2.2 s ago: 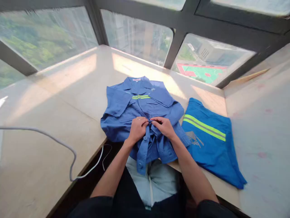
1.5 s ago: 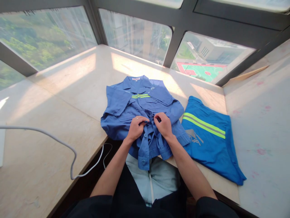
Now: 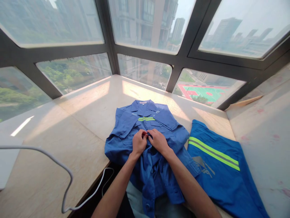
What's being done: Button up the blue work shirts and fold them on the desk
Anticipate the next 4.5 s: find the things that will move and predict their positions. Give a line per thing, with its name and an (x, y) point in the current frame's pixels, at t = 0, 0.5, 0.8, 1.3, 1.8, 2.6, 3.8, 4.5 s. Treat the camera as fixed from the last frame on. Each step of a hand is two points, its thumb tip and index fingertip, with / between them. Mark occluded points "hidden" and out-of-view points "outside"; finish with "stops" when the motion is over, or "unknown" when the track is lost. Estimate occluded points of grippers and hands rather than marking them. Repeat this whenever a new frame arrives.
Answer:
violet-blue work shirt with reflective stripes: (146, 142) (147, 143) (148, 143) (148, 144) (149, 144) (147, 145) (148, 149) (149, 149)
left hand: (146, 135)/(147, 134) (147, 135)/(149, 133) (148, 136)/(150, 132) (146, 134)/(150, 132) (142, 134)/(144, 132) (146, 128)/(144, 120) (150, 134)/(150, 134) (150, 135)/(150, 139)
right hand: (150, 135)/(146, 133) (151, 135)/(148, 134) (152, 135)/(149, 134) (152, 134)/(149, 134) (158, 132)/(155, 127) (155, 140)/(151, 141) (153, 136)/(149, 132) (156, 134)/(153, 131)

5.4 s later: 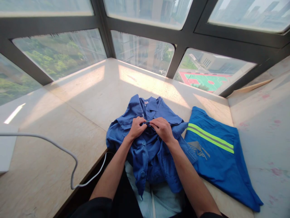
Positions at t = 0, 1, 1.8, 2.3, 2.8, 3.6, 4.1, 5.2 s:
violet-blue work shirt with reflective stripes: (147, 136) (147, 136) (147, 136) (147, 136) (147, 136) (147, 137) (144, 137) outside
left hand: (145, 125)/(147, 126) (147, 121)/(148, 120) (150, 123)/(152, 123) (150, 124)/(151, 122) (149, 124)/(150, 124) (141, 120)/(142, 119) (130, 125)/(131, 119) unknown
right hand: (151, 124)/(148, 123) (154, 123)/(152, 124) (154, 122)/(152, 124) (153, 121)/(152, 123) (153, 121)/(151, 122) (178, 116)/(176, 119) (179, 113)/(177, 114) (168, 121)/(166, 119)

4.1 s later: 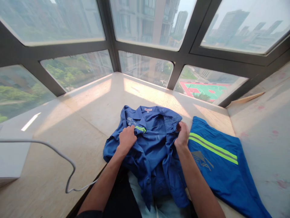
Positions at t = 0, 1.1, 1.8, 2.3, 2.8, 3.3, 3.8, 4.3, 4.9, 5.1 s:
violet-blue work shirt with reflective stripes: (147, 145) outside (120, 111) (113, 110) stops
bright blue work shirt with reflective stripes: (220, 163) (220, 163) (220, 163) (220, 163) (220, 163) (220, 163) (236, 160) (186, 145) (187, 147) (182, 141)
right hand: (180, 123)/(179, 124) (170, 130)/(168, 129) (161, 133)/(161, 133) (156, 136)/(156, 136) (163, 153)/(159, 155) (231, 194)/(218, 189) (263, 203)/(254, 195) (215, 175)/(215, 165) (192, 130)/(193, 121) (187, 124)/(189, 120)

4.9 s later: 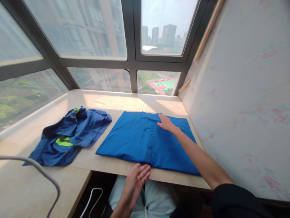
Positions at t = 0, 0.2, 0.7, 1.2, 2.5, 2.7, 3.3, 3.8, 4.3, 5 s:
bright blue work shirt with reflective stripes: (150, 140) (149, 137) (150, 131) (148, 113) (151, 135) (152, 135) (152, 134) (150, 134) stops
left hand: (143, 167)/(140, 165) (145, 161)/(142, 162) (150, 150)/(147, 152) (151, 127)/(152, 127) (139, 168)/(149, 164) (156, 188)/(158, 190) (155, 167)/(153, 165) (147, 166)/(146, 165) (144, 166)/(144, 170) (143, 163)/(144, 167)
right hand: (158, 123)/(157, 116) (155, 119)/(156, 115) (156, 114)/(157, 110) (164, 104)/(161, 104) (160, 173)/(156, 165) (159, 167)/(156, 166) (156, 159)/(154, 157) (152, 162)/(150, 161) (149, 161)/(147, 160) (149, 160)/(148, 162)

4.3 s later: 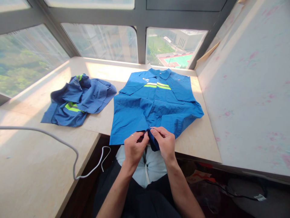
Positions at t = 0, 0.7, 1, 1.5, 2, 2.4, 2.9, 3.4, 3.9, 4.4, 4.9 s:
bright blue work shirt with reflective stripes: (155, 105) (154, 105) (154, 105) (153, 107) (153, 109) (153, 110) stops
left hand: (147, 133)/(147, 137) (146, 131)/(147, 135) (148, 132)/(148, 134) (146, 130)/(145, 138) (126, 134)/(123, 137) (126, 139)/(122, 152) (147, 130)/(149, 127) (148, 132)/(152, 131) (150, 130)/(152, 129) (151, 129)/(154, 128) (152, 129)/(155, 130)
right hand: (152, 129)/(150, 129) (152, 128)/(151, 131) (152, 129)/(151, 132) (153, 137)/(153, 142) (184, 124)/(178, 125) (182, 127)/(182, 127) (148, 136)/(142, 132) (149, 132)/(150, 134) (155, 131)/(152, 129) (158, 129)/(153, 129) (158, 130)/(154, 131)

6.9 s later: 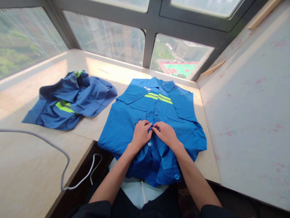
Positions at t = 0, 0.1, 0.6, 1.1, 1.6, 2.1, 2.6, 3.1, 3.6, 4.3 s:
left hand: (152, 130)/(154, 125) (152, 129)/(153, 125) (154, 126)/(157, 126) (156, 125)/(159, 125) (155, 124)/(157, 124) (155, 124)/(156, 126) (156, 125)/(157, 126) (156, 125)/(157, 126) (159, 129)/(159, 125) (145, 120)/(146, 124)
right hand: (153, 128)/(154, 128) (154, 128)/(154, 128) (158, 127)/(156, 127) (160, 127)/(159, 126) (159, 125)/(158, 124) (160, 125)/(155, 124) (158, 126)/(157, 126) (160, 128)/(157, 128) (160, 127)/(159, 127) (175, 122)/(174, 123)

